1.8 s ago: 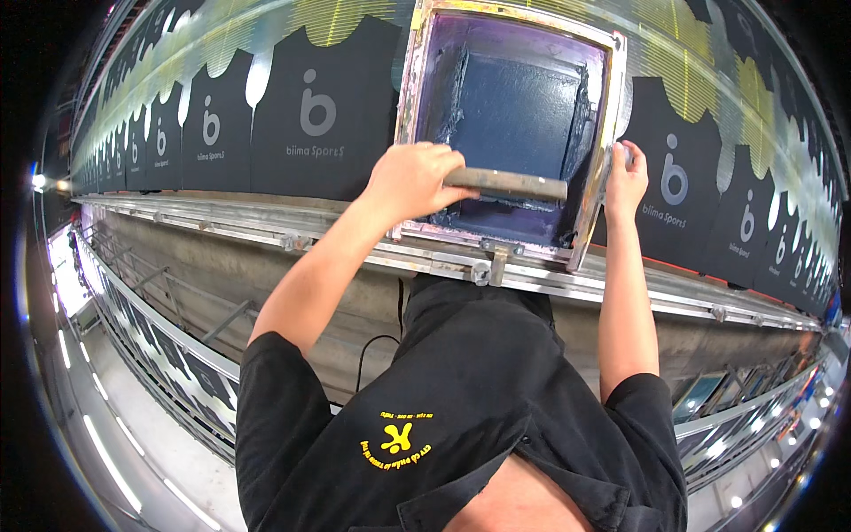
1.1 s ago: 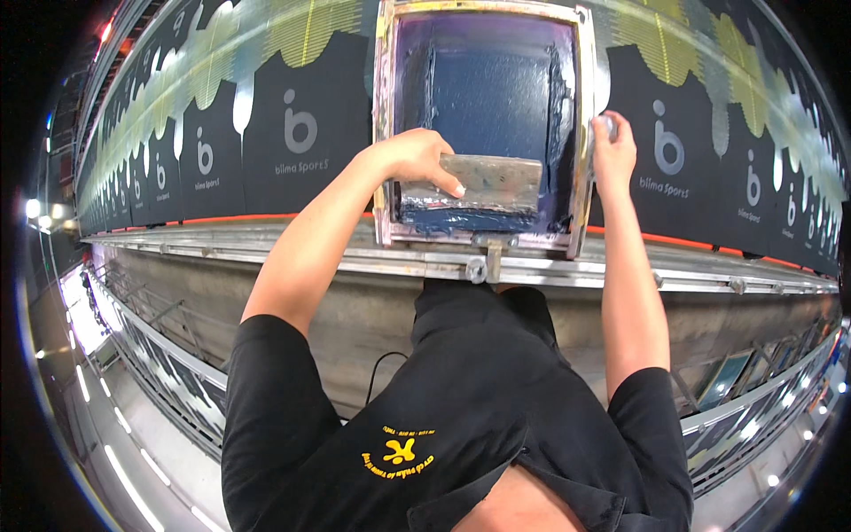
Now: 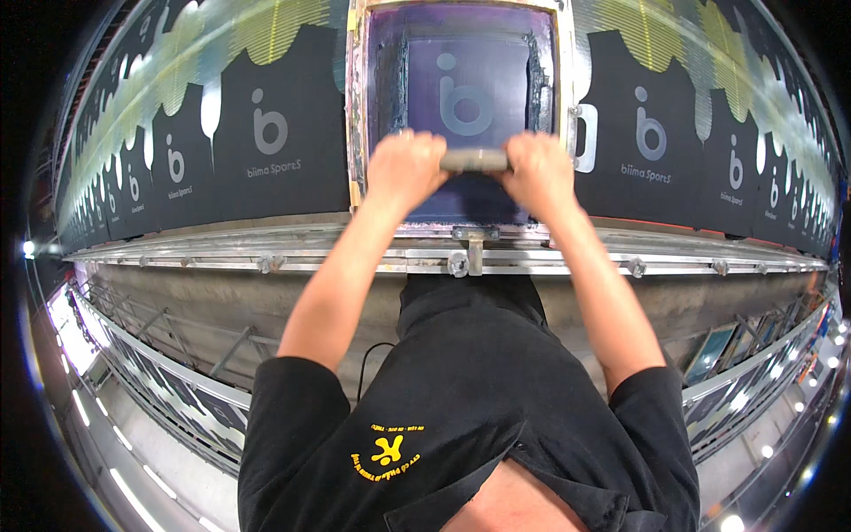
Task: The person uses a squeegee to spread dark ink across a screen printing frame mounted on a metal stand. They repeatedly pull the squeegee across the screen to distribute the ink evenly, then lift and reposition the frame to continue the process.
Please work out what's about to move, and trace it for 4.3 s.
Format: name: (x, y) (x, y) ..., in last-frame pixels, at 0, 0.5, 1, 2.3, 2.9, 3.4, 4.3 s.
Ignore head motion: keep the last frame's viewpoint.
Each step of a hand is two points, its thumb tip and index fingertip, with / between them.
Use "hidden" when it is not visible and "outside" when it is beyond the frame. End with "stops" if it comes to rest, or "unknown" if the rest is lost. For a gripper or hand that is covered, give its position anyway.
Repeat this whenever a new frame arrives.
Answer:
ink-stained squeegee: (472, 161) (476, 228) (471, 40) (468, 175) (473, 35) (458, 204) (415, 85)
metal screen printing frame with purple mesh: (461, 109) (461, 109) (461, 109) (461, 109) (470, 107) (457, 104) (412, 110)
left hand: (445, 170)/(434, 157) (443, 247)/(438, 221) (459, 55)/(433, 40) (450, 200)/(432, 178) (455, 48)/(449, 32) (426, 226)/(438, 197) (389, 99)/(389, 85)
right hand: (495, 170)/(513, 160) (516, 241)/(518, 220) (498, 49)/(521, 39) (483, 191)/(513, 176) (587, 103)/(585, 111) (603, 65)/(602, 66) (526, 105)/(534, 103)

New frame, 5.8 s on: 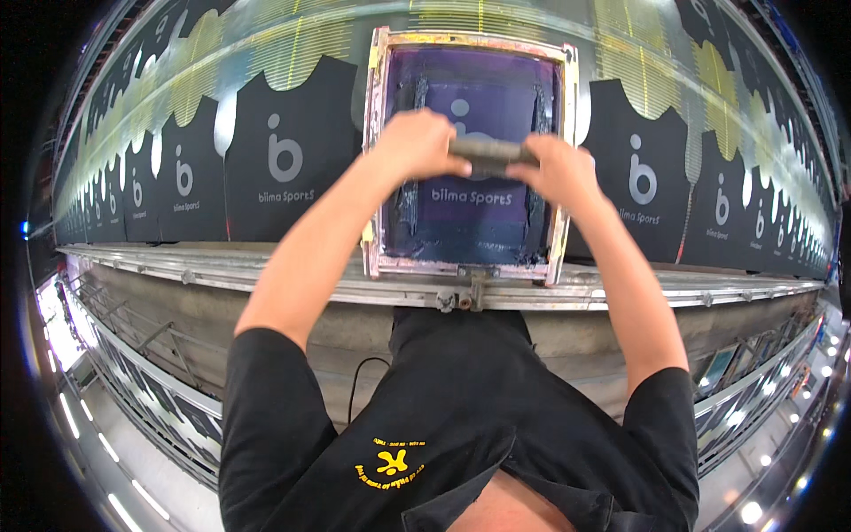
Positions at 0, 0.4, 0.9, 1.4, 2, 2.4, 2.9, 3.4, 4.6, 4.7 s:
ink-stained squeegee: (484, 153) (477, 159) (494, 65) (486, 209) (505, 127) (491, 86) (457, 247) (295, 233) (287, 93) (290, 81)
metal screen printing frame with purple mesh: (471, 154) (471, 154) (471, 154) (471, 154) (471, 154) (472, 143) (449, 163) (277, 145) (294, 148) (294, 146)
left hand: (464, 175)/(439, 154) (455, 164)/(442, 149) (478, 91)/(452, 72) (467, 226)/(444, 208) (482, 147)/(469, 120) (474, 99)/(463, 85) (419, 259)/(434, 234) (275, 252)/(282, 227) (273, 106)/(274, 96) (275, 94)/(275, 83)
right hand: (511, 181)/(528, 166) (507, 169)/(524, 156) (514, 88)/(543, 82) (503, 224)/(526, 214) (612, 157)/(613, 162) (592, 149)/(589, 155) (597, 123)/(597, 120) (406, 131)/(414, 123) (382, 137)/(406, 126) (381, 135)/(406, 127)

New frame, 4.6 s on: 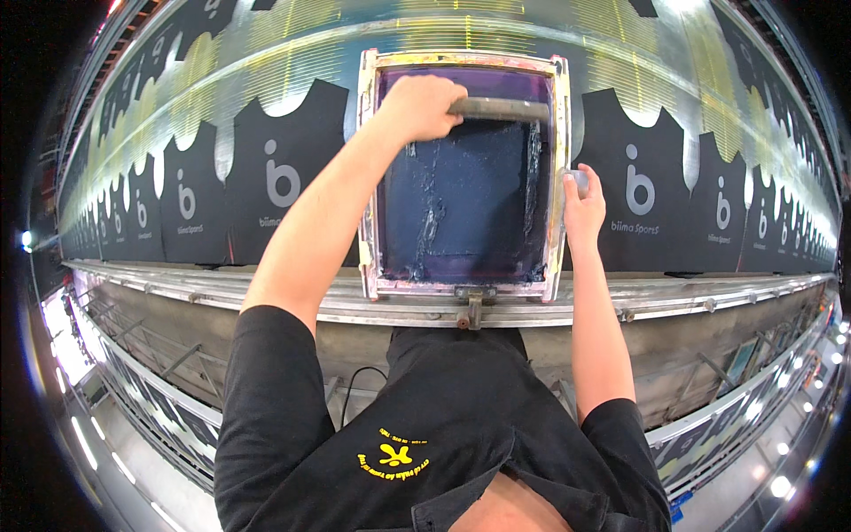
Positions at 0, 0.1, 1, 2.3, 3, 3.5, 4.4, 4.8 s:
ink-stained squeegee: (476, 109) (476, 96) (467, 259) (469, 204) (457, 241) (475, 150) (436, 276) (296, 269)
metal screen printing frame with purple mesh: (464, 173) (465, 171) (463, 172) (463, 172) (463, 172) (463, 172) (440, 171) (297, 179)
left hand: (457, 121)/(453, 108) (455, 106)/(450, 93) (431, 270)/(434, 249) (444, 219)/(422, 205) (440, 257)/(416, 242) (457, 172)/(435, 145) (399, 284)/(414, 263) (275, 278)/(282, 254)
right hand: (568, 176)/(581, 166) (569, 174)/(583, 167) (501, 272)/(504, 254) (493, 215)/(510, 198) (474, 254)/(495, 238) (595, 164)/(599, 168) (576, 137)/(577, 136) (403, 157)/(411, 151)

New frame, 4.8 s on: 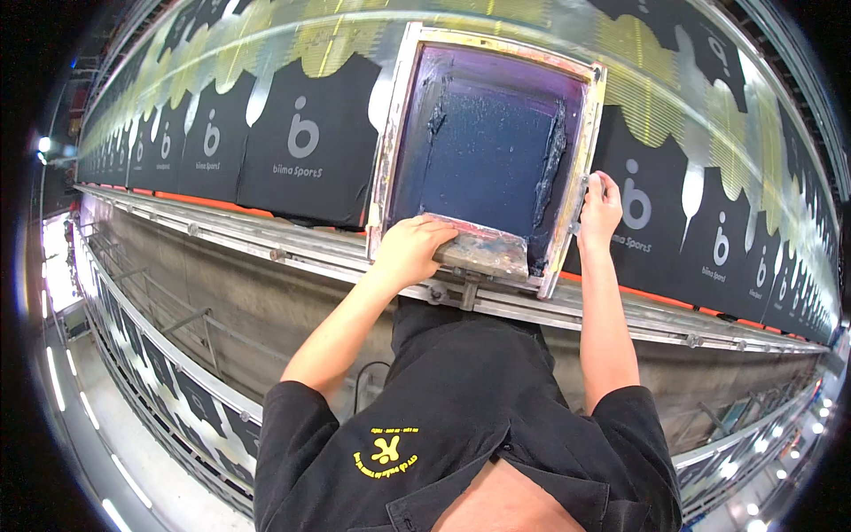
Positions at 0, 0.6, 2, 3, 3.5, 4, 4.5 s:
ink-stained squeegee: (469, 249) (492, 87) (491, 95) (491, 100) (479, 213) (492, 132) (477, 149)
metal screen printing frame with purple mesh: (487, 157) (469, 153) stops
left hand: (436, 253)/(455, 230) (467, 94)/(462, 82) (467, 112)/(453, 96) (472, 113)/(456, 98) (459, 229)/(445, 206) (467, 146)/(467, 125) (454, 157)/(459, 141)
right hand: (596, 175)/(597, 171) (574, 160)/(585, 161) (513, 115)/(529, 105) (507, 118)/(529, 110) (490, 230)/(515, 218) (604, 174)/(609, 181) (592, 160)/(592, 163)

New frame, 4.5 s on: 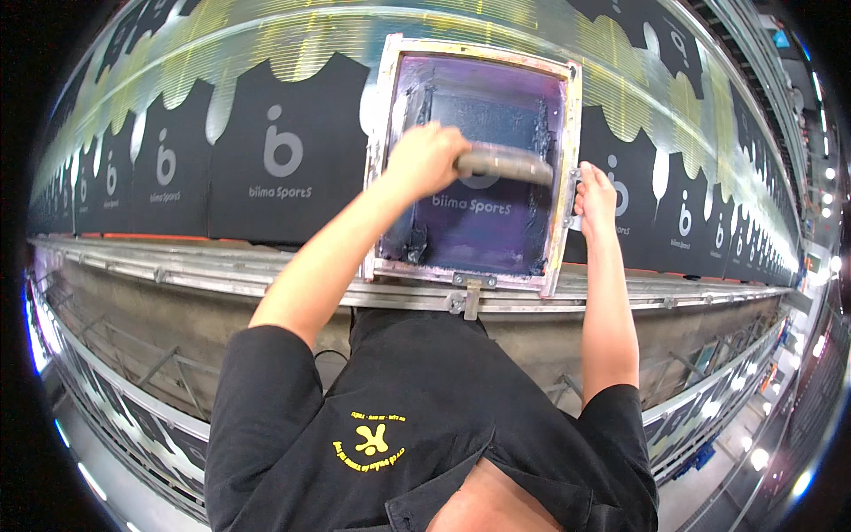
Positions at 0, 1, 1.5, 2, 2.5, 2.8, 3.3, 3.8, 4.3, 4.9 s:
ink-stained squeegee: (484, 161) (277, 216) (298, 83) (287, 158) (275, 267) (289, 98) (274, 220) (293, 87) (272, 213) (283, 116)
metal screen printing frame with purple mesh: (473, 165) (297, 151) (284, 153) stops
left hand: (460, 170)/(464, 153) (248, 224)/(262, 202) (278, 95)/(275, 85) (268, 168)/(258, 160) (252, 271)/(252, 249) (270, 118)/(260, 104) (252, 225)/(249, 210) (279, 108)/(267, 96) (260, 229)/(244, 213) (265, 137)/(263, 115)
right hand: (583, 164)/(579, 165) (395, 147)/(404, 142) (369, 116)/(396, 110) (306, 166)/(317, 152) (304, 276)/(301, 255) (308, 111)/(326, 96) (297, 225)/(303, 207) (301, 101)/(329, 88) (280, 228)/(302, 213) (415, 132)/(428, 142)

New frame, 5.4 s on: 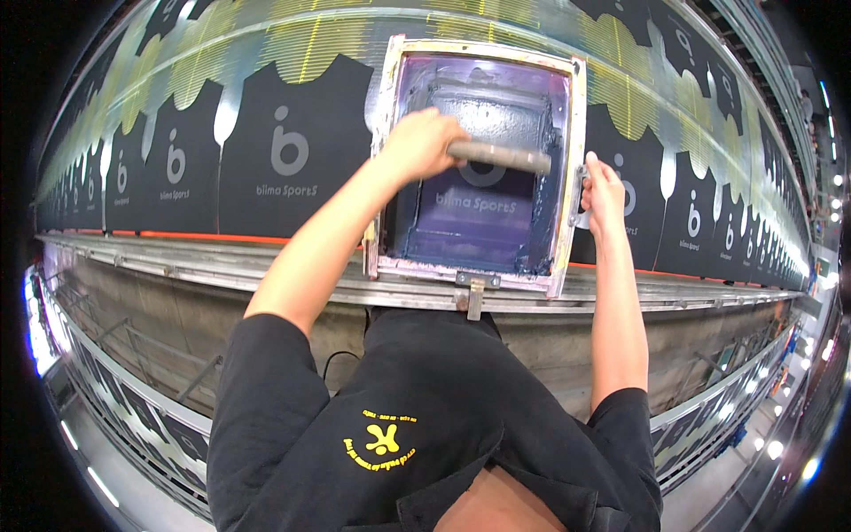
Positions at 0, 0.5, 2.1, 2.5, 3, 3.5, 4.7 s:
ink-stained squeegee: (480, 154) (411, 248) (288, 214) (274, 263) (303, 84) (285, 158) (290, 187)
metal screen printing frame with purple mesh: (477, 162) (418, 151) (296, 153) stops
left hand: (458, 166)/(464, 144) (377, 257)/(392, 232) (266, 220)/(267, 204) (256, 269)/(253, 249) (290, 105)/(278, 94) (271, 177)/(258, 163) (270, 199)/(269, 179)
right hand: (588, 155)/(583, 162) (550, 131)/(549, 131) (313, 219)/(310, 202) (302, 276)/(296, 256) (317, 96)/(339, 82) (299, 169)/(316, 152) (342, 160)/(363, 159)

